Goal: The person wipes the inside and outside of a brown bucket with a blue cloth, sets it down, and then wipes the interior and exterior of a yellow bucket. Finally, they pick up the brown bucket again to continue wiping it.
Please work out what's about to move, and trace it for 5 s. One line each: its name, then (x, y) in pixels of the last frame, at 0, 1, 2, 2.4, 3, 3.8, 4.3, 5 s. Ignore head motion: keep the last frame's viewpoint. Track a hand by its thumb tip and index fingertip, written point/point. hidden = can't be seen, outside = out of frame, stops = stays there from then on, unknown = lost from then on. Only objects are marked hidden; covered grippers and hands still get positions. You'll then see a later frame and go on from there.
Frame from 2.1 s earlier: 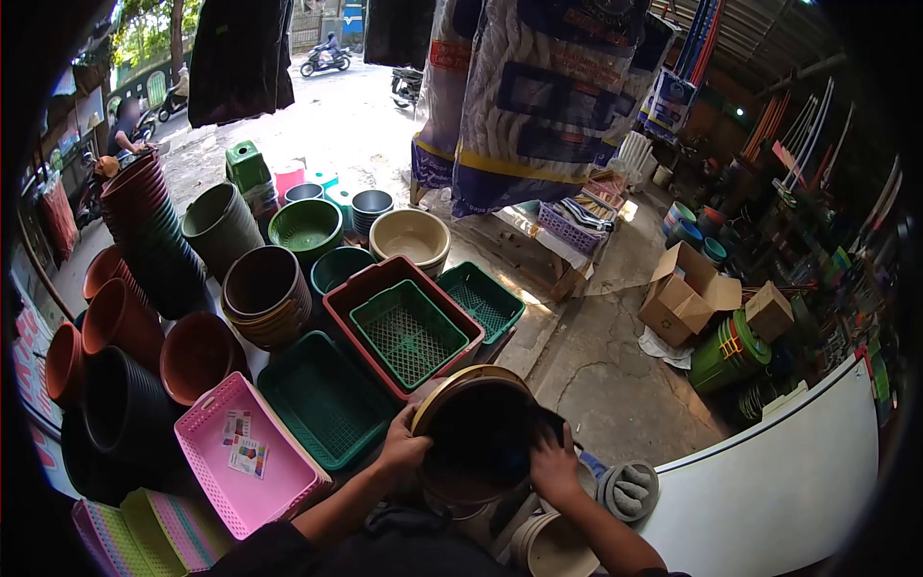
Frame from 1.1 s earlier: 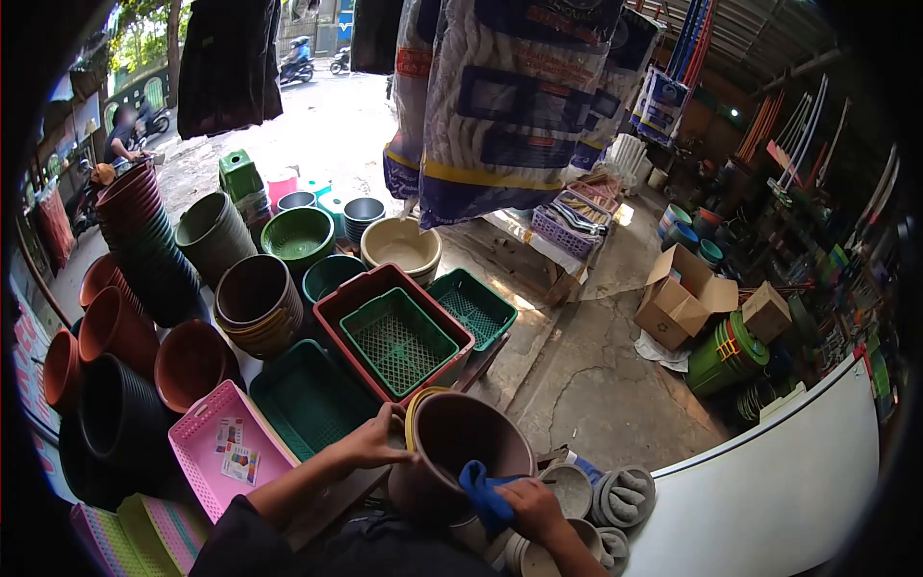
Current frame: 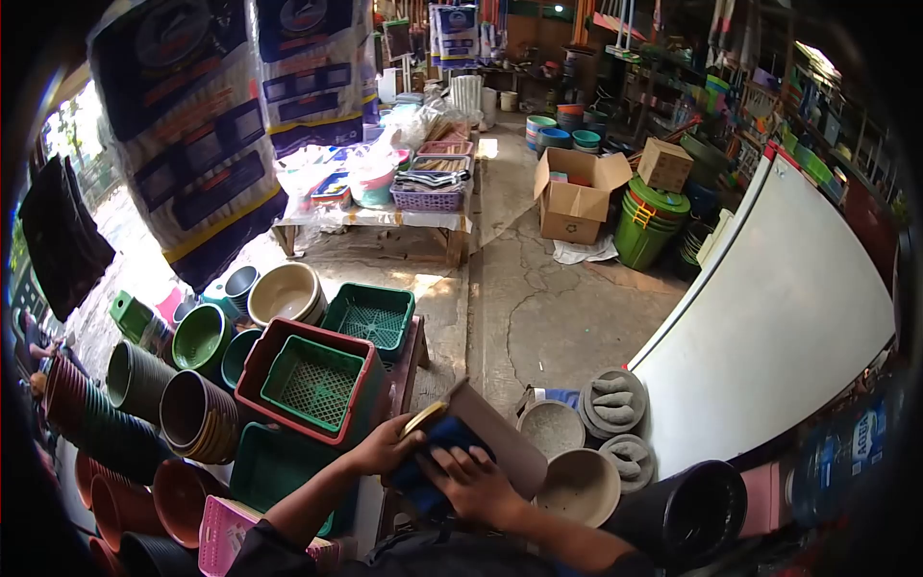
blue cloth: (437, 459) (482, 353) (406, 398) (424, 380) (449, 356) (390, 437) (396, 437) (382, 447)
brown bucket with yellow handle: (473, 454) (469, 441) (430, 448) (395, 420) (402, 431) (169, 396) (158, 400) (187, 413)
left hand: (425, 434)/(429, 422) (382, 402)/(393, 382) (382, 450)/(392, 438) (321, 452)/(334, 437) (348, 454)/(350, 438) (177, 442)/(161, 421) (172, 424)/(167, 403) (210, 436)/(199, 432)
right hand: (445, 495)/(427, 457) (497, 385)/(474, 361) (427, 425)/(390, 393) (465, 396)/(456, 378) (453, 348)/(443, 367) (415, 416)/(397, 416) (412, 423)/(402, 428) (396, 436)/(393, 432)

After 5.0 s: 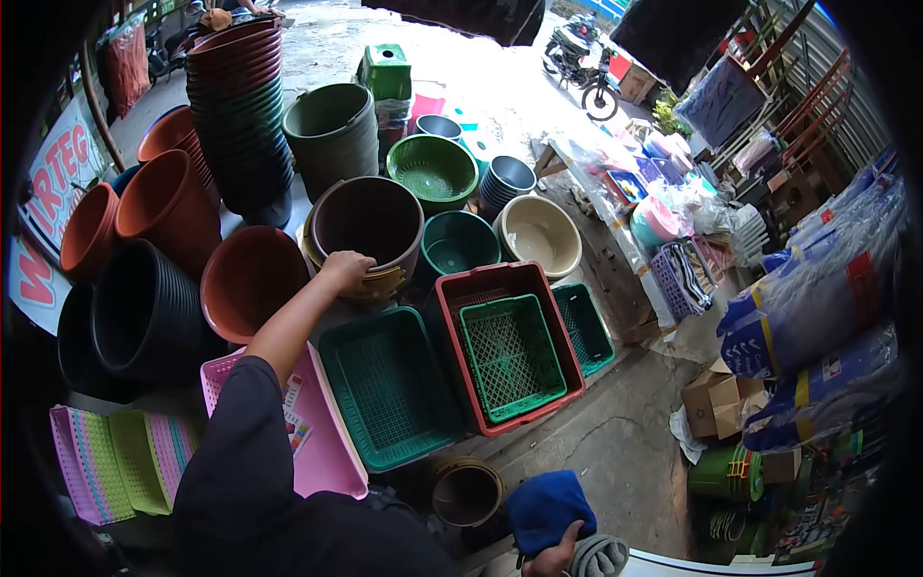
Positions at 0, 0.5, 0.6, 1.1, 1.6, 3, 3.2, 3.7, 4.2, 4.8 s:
blue cloth: (549, 509) (548, 532) (552, 537) (485, 541) (460, 524) (469, 524) (479, 528) (495, 542) (469, 524) (465, 520)
brown bucket with yellow handle: (466, 493) (466, 493) (466, 493) (466, 493) (466, 493) (472, 497) (479, 501) (490, 513) (471, 500) (467, 494)
left hand: (376, 293)/(366, 273) (427, 347)/(433, 328) (454, 400)/(464, 389) (437, 504)/(438, 493) (450, 478)/(451, 464) (458, 479)/(456, 468) (467, 483)/(463, 475) (473, 492)/(468, 481) (463, 483)/(458, 472) (457, 474)/(456, 463)
right hand: (580, 525)/(566, 506) (577, 542)/(566, 531) (584, 549)/(567, 534) (490, 542)/(487, 538) (473, 527)/(472, 529) (478, 527)/(477, 525) (488, 532)/(489, 531) (505, 546)/(507, 543) (477, 530)/(478, 532) (472, 526)/(471, 530)

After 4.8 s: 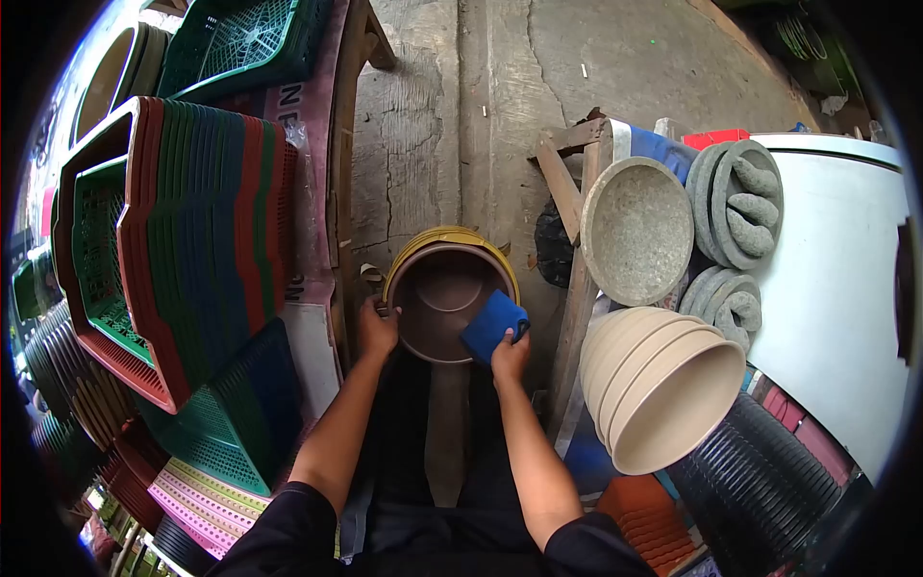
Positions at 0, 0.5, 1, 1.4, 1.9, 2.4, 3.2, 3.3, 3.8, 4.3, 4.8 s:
blue cloth: (493, 326) (496, 323) (503, 343) (523, 386) (450, 513) hidden hidden hidden hidden hidden hidden
brown bucket with yellow handle: (450, 301) (449, 301) (446, 322) (443, 379) (391, 491) outside outside outside outside outside outside
left hand: (397, 308)/(382, 296) (395, 301)/(382, 286) (392, 320)/(378, 306) (370, 397)/(362, 348) (311, 534)/(252, 483) outside outside outside outside outside unknown
right hand: (508, 329)/(520, 326) (511, 320)/(518, 309) (519, 341)/(526, 327) (549, 388)/(556, 363) (459, 528)/(474, 466) (353, 429)/(344, 403) (415, 436)/(404, 389) (404, 391)/(393, 348) outside/(352, 520) (208, 471)/(180, 419) outside/(376, 538)

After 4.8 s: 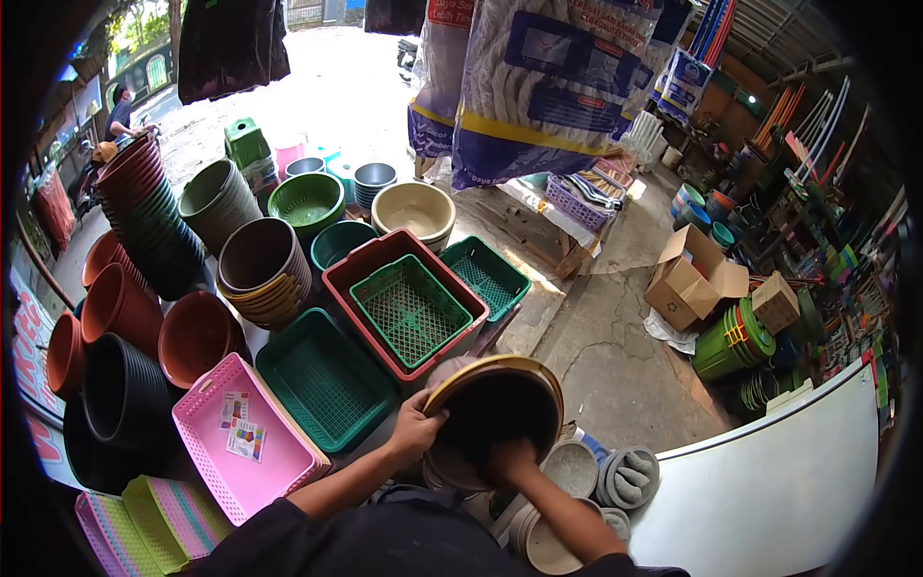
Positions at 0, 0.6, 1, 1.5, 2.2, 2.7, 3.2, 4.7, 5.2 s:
blue cloth: hidden (451, 472) (467, 437) (523, 459) (588, 428) (510, 463) hidden (581, 407) (580, 449)
brown bucket with yellow handle: (493, 421) (491, 425) (500, 429) (491, 409) (524, 461) (520, 469) (540, 428) (527, 433) (497, 424)
left hand: (450, 410)/(453, 395) (457, 412)/(454, 401) (456, 414)/(453, 408) (441, 412)/(441, 385) (469, 452)/(473, 439) (478, 459)/(491, 450) (466, 394)/(479, 381) (491, 426)/(487, 408) (448, 413)/(444, 399)
right hand: (488, 458)/(492, 447) (451, 465)/(451, 460) (481, 441)/(470, 433) (518, 476)/(511, 459) (588, 455)/(584, 428) (499, 484)/(481, 457) (561, 437)/(572, 409) (553, 430)/(571, 396) (560, 480)/(574, 463)

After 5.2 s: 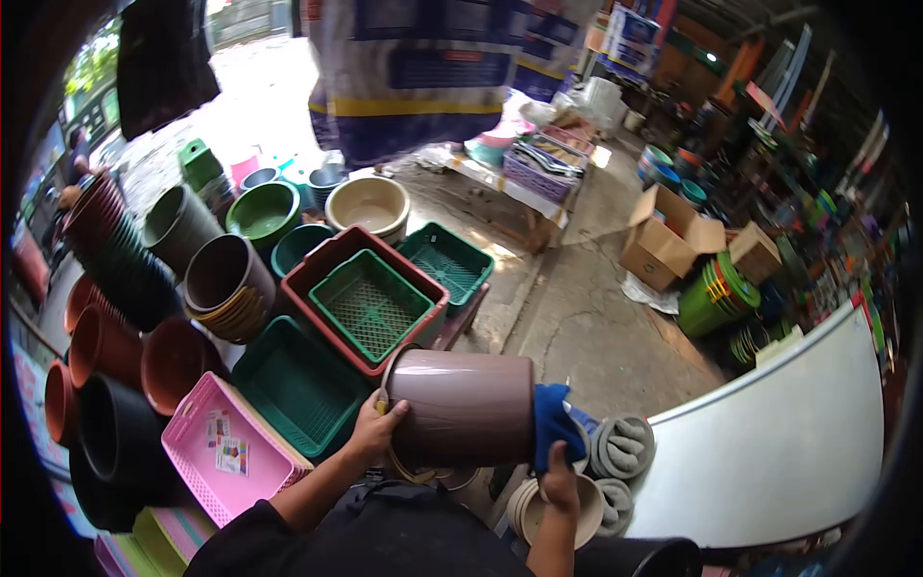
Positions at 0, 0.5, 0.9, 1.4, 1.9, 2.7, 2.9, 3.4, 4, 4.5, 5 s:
blue cloth: (555, 426) (515, 414) (436, 382) (451, 390) (337, 377) (471, 466) (479, 478) (462, 481) (464, 477) (462, 478) (474, 477)
brown bucket with yellow handle: (461, 408) (324, 304) (192, 250) (212, 269) (218, 277) (227, 267) stops
brown bucket with yellow handle: (440, 475) (440, 475) (440, 475) (440, 475) (440, 475) (440, 475) (440, 475) (448, 455) (445, 456) (444, 457) (451, 455)
left hand: (406, 403)/(404, 389) (270, 360)/(256, 328) (198, 272)/(192, 262) (219, 292)/(219, 287) (240, 302)/(228, 297) (417, 457)/(424, 447) (420, 474)/(423, 466) (421, 446)/(413, 436) (418, 446)/(412, 434) (417, 449)/(411, 439) (427, 441)/(425, 428)
right hand: (538, 459)/(552, 440) (555, 418)/(527, 403) (469, 384)/(451, 375) (463, 411)/(465, 394) (353, 363)/(349, 367) (490, 463)/(477, 456) (488, 478)/(481, 472) (468, 478)/(470, 483) (471, 476)/(475, 482) (470, 477)/(473, 483) (483, 475)/(485, 478)

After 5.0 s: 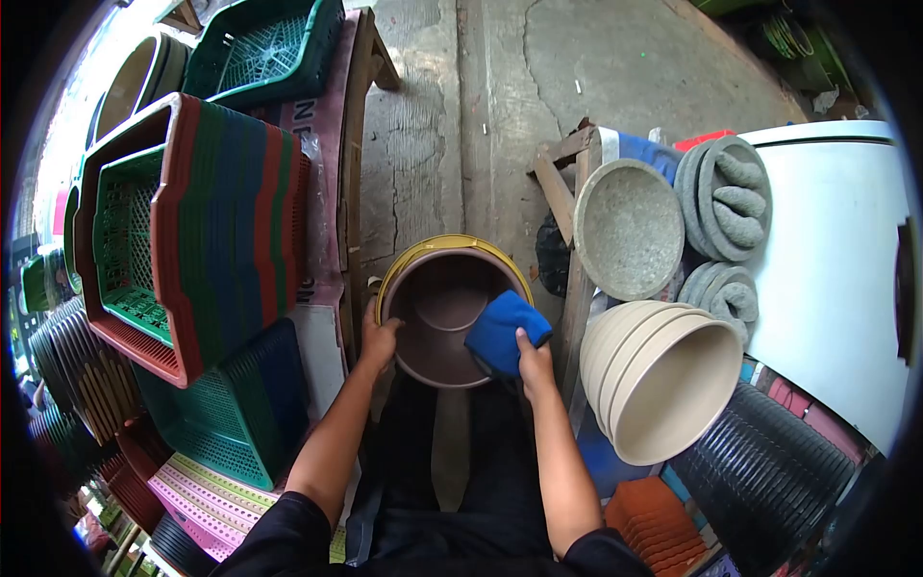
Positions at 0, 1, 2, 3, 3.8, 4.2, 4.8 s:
blue cloth: (506, 333) hidden hidden outside (393, 526) outside outside
brown bucket with yellow handle: (453, 314) outside outside outside outside outside outside
left hand: (400, 321)/(389, 295) outside outside outside outside/(259, 562) outside/(177, 563) outside
right hand: (519, 329)/(525, 322) (390, 449)/(383, 418) (457, 436)/(454, 405) outside/(310, 510) (354, 535)/(328, 481) outside outside/(366, 558)

